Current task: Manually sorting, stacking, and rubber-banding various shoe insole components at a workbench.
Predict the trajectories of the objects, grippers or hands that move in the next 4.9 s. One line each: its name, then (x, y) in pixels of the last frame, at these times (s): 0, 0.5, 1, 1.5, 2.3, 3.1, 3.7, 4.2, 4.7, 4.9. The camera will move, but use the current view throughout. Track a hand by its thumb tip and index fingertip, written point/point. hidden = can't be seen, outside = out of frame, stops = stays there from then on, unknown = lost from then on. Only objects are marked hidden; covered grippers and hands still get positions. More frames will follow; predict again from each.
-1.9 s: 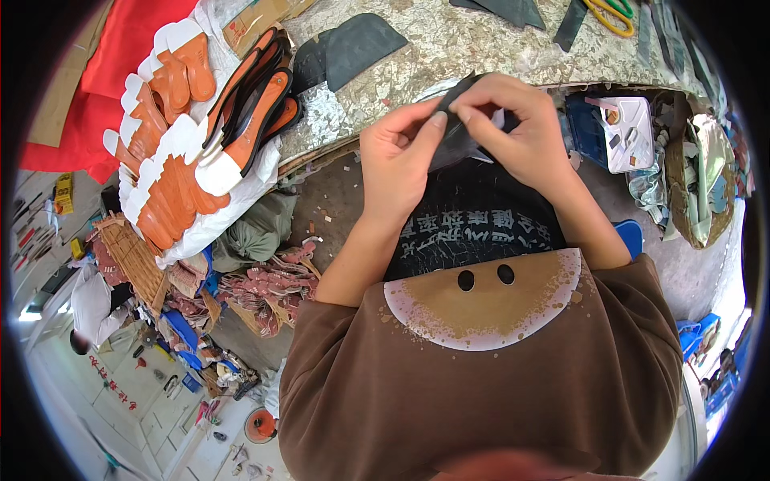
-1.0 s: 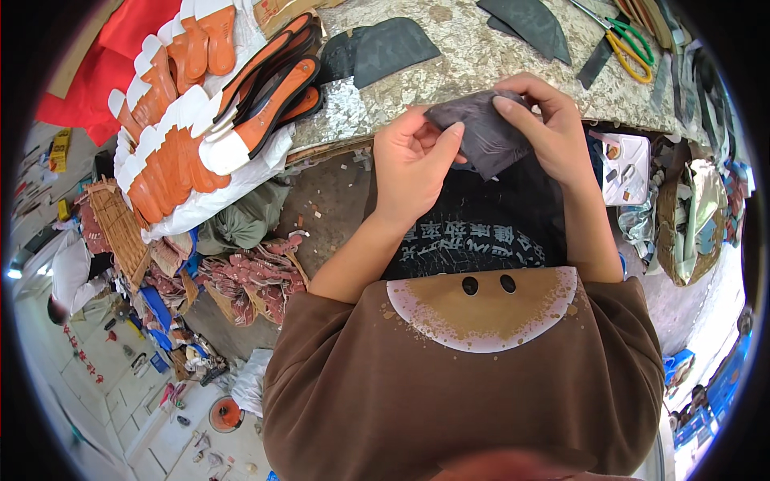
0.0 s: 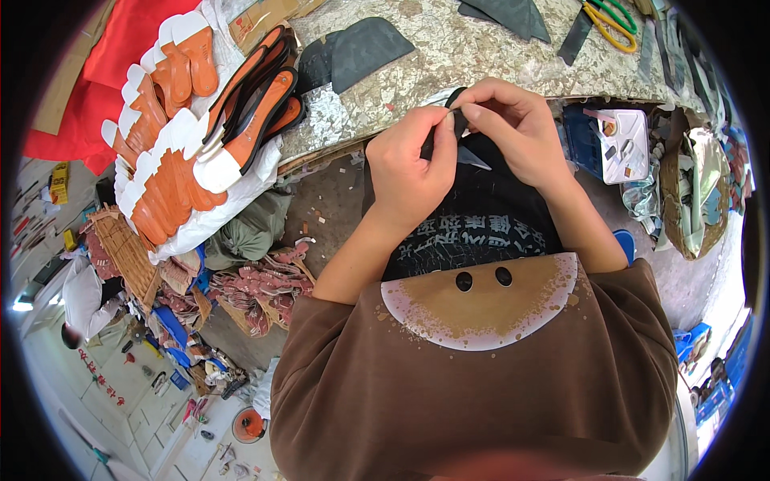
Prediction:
black rounded toe pieces: (457, 120) (457, 113) (463, 103) (470, 108) (453, 137) (355, 48) (370, 66) (352, 86) (309, 74) (308, 72)
orange and cream black-edged insole: hidden hidden hidden hidden hidden (225, 97) (210, 119) (203, 125) (190, 117) (164, 101)
left hand: (446, 119)/(444, 115) (441, 117)/(441, 96) (445, 126)/(454, 103) (445, 131)/(458, 111) (443, 123)/(447, 119) (323, 47)/(329, 46) (360, 67)/(345, 53) (355, 77)/(352, 66) (283, 88)/(276, 86) (281, 81)/(275, 74)
right hand: (472, 115)/(456, 104) (466, 119)/(462, 106) (473, 115)/(463, 113) (473, 119)/(464, 119) (469, 134)/(475, 131) (593, 128)/(592, 124) (223, 83)/(211, 71) (221, 101)/(212, 90) (211, 71)/(211, 61) (172, 50)/(175, 35)

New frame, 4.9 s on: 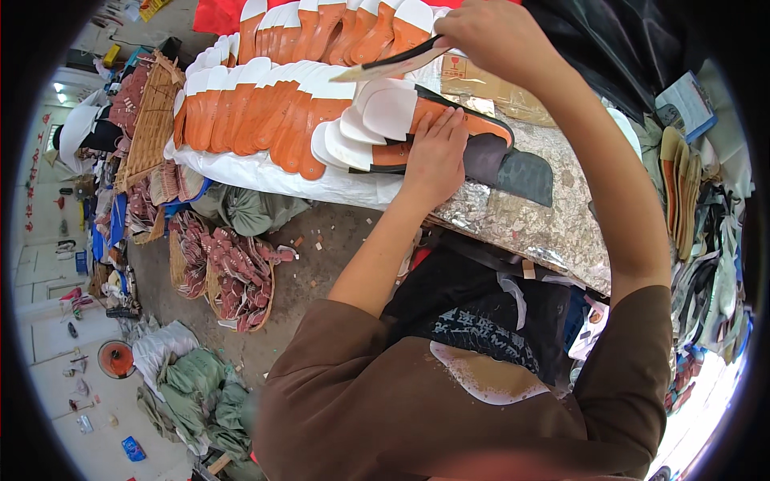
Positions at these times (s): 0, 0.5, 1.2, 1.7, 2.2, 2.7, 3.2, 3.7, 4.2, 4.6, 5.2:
black rounded toe pieces: (484, 159) (494, 160) (487, 161) (534, 168) (529, 183) (524, 199) (515, 202) (496, 204) (478, 217) (485, 224) (500, 168)
orange and cream black-edged insole: (397, 60) (466, 43) (577, 157) (557, 225) (553, 226) (561, 231) (551, 221) (536, 204) (542, 97) (553, 123) (553, 123)
orange and cream black-edged insole: (427, 117) (427, 117) (427, 117) (427, 117) (427, 117) (427, 117) (427, 117) (427, 117) (427, 117) (459, 106) (458, 112)
left hand: (460, 144)/(461, 135) (471, 142)/(474, 130) (463, 144)/(473, 139) (519, 192)/(541, 180) unknown
right hand: (448, 40)/(458, 33) (494, 41)/(502, 43) (584, 200)/(580, 182) (533, 275)/(562, 259) (537, 279)/(568, 262) (533, 277)/(562, 261) (535, 263)/(537, 252) (533, 251)/(525, 241) (535, 110)/(552, 93) (474, 134)/(488, 113) (496, 127)/(492, 111)

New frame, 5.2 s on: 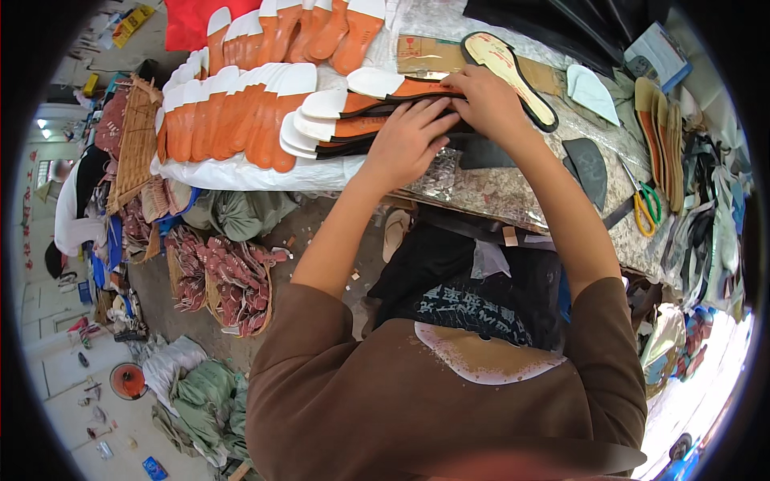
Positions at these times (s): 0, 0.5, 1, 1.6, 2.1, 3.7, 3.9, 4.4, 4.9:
black rounded toe pieces: (463, 135) (448, 135) (390, 102) (444, 168) (446, 175) hidden hidden hidden hidden
orange and cream black-edged insole: (409, 85) (419, 55) (554, 45) (493, 176) (494, 182) (522, 66) (507, 72) stops
orange and cream black-edged insole: hidden (423, 98) (423, 98) (423, 98) (423, 98) (423, 98) (423, 98) (423, 98) (415, 83)
black rounded toe piece: (485, 154) (485, 154) (485, 154) (485, 154) (485, 154) (485, 154) (485, 154) (503, 173) (414, 204)
left hand: (440, 141)/(456, 119) (432, 138)/(445, 109) (380, 90)/(399, 86) (427, 145)/(474, 131) (432, 147)/(478, 133) (453, 174)/(500, 185) (424, 181)/(460, 185) (469, 203)/(463, 157) (398, 187)/(402, 176)
right hand: (456, 97)/(450, 82) (451, 45)/(453, 38) (566, 78)/(560, 83) (512, 238)/(528, 233) (515, 242)/(531, 234) (537, 75)/(539, 77) (500, 116)/(510, 100) (522, 175)/(526, 170) (446, 109)/(452, 94)

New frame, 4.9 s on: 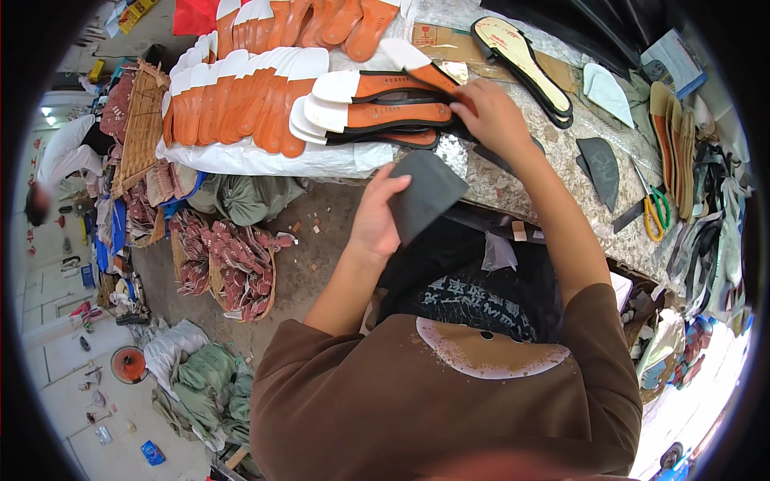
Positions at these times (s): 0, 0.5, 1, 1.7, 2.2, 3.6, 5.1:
orange and cream black-edged insole: (427, 72) (529, 140) (496, 200) (484, 198) (505, 101) (524, 70) (524, 70)
orange and cream black-edged insole: (375, 85) (375, 85) (375, 85) (375, 85) (375, 85) (378, 58) (498, 193)
black rounded toe piece: (423, 195) (438, 178) (455, 201) (448, 196) (465, 88) hidden hidden
black rounded toe piece: (493, 156) (493, 156) (493, 156) (493, 156) hidden (404, 171) (462, 199)
left hand: (407, 177)/(412, 166) (413, 158)/(437, 141) (451, 160)/(493, 154) (418, 148)/(490, 152) (396, 152)/(482, 156) (390, 181)/(403, 152) (447, 164)/(490, 155)
right hand: (458, 100)/(465, 85) (520, 203)/(531, 182) (492, 267)/(524, 235) (489, 261)/(521, 224) (506, 166)/(540, 143) (421, 76)/(416, 68) (498, 253)/(528, 232)

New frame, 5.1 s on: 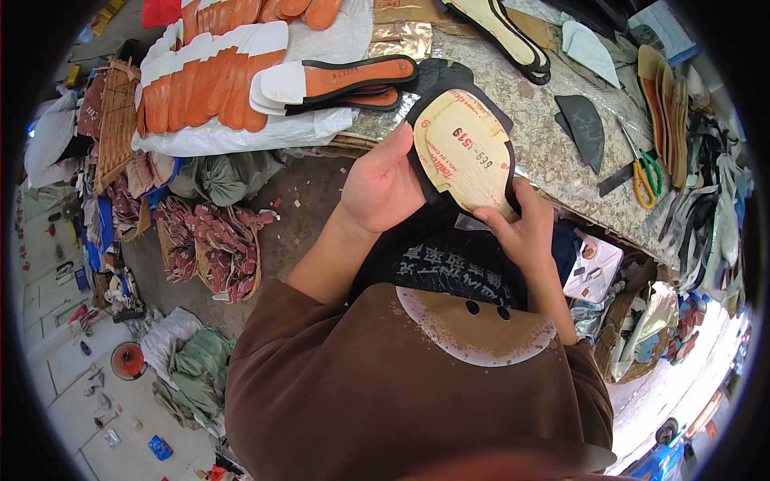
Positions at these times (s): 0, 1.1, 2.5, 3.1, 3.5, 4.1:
orange and cream black-edged insole: (467, 150) (479, 2) (486, 27) stops
orange and cream black-edged insole: (337, 78) (337, 78) (337, 78) (329, 74) (333, 81) (430, 53)
black rounded toe piece: (421, 156) outside hidden hidden hidden hidden
dark gray rounded toe pieces: (581, 129) (581, 129) (502, 152) (366, 166) (352, 133) (324, 137)
left hand: (402, 120)/(452, 108) (375, 120)/(463, 123) (494, 188)/(501, 158) (309, 178)/(357, 150) (317, 140)/(348, 122) (296, 144)/(320, 122)
right hand: (470, 215)/(504, 193) (485, 22)/(504, 18) (518, 166)/(523, 128) (374, 89)/(360, 56) (399, 94)/(397, 77) (417, 104)/(426, 80)

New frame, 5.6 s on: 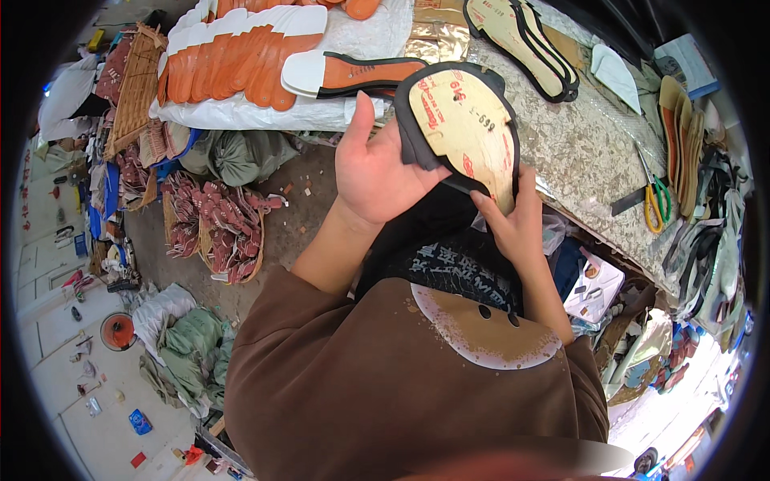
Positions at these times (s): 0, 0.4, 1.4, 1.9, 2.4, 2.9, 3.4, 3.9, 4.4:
orange and cream black-edged insole: (467, 130) (467, 133) (512, 26) (523, 46) stops
orange and cream black-edged insole: (349, 75) (349, 75) (349, 75) (370, 46) (443, 186) (503, 180) (473, 153) stops
dark gray rounded toe pieces: (413, 130) (423, 125) (342, 129) (354, 129) (420, 107) (400, 116) (428, 129) (423, 129) (439, 141)
left hand: (359, 93)/(447, 86) (391, 96)/(449, 94) (291, 141)/(327, 113) (318, 131)/(348, 113) (371, 115)/(409, 101) (370, 105)/(403, 91) (408, 124)/(451, 112) (411, 129)/(452, 113) (416, 118)/(457, 115)
right hand: (475, 194)/(504, 172) (475, 197)/(486, 175) (483, 52)/(499, 23) (417, 83)/(421, 53) (475, 199)/(473, 202) (490, 240)/(489, 194) (478, 200)/(492, 184) (474, 201)/(488, 180) (492, 182)/(474, 174)

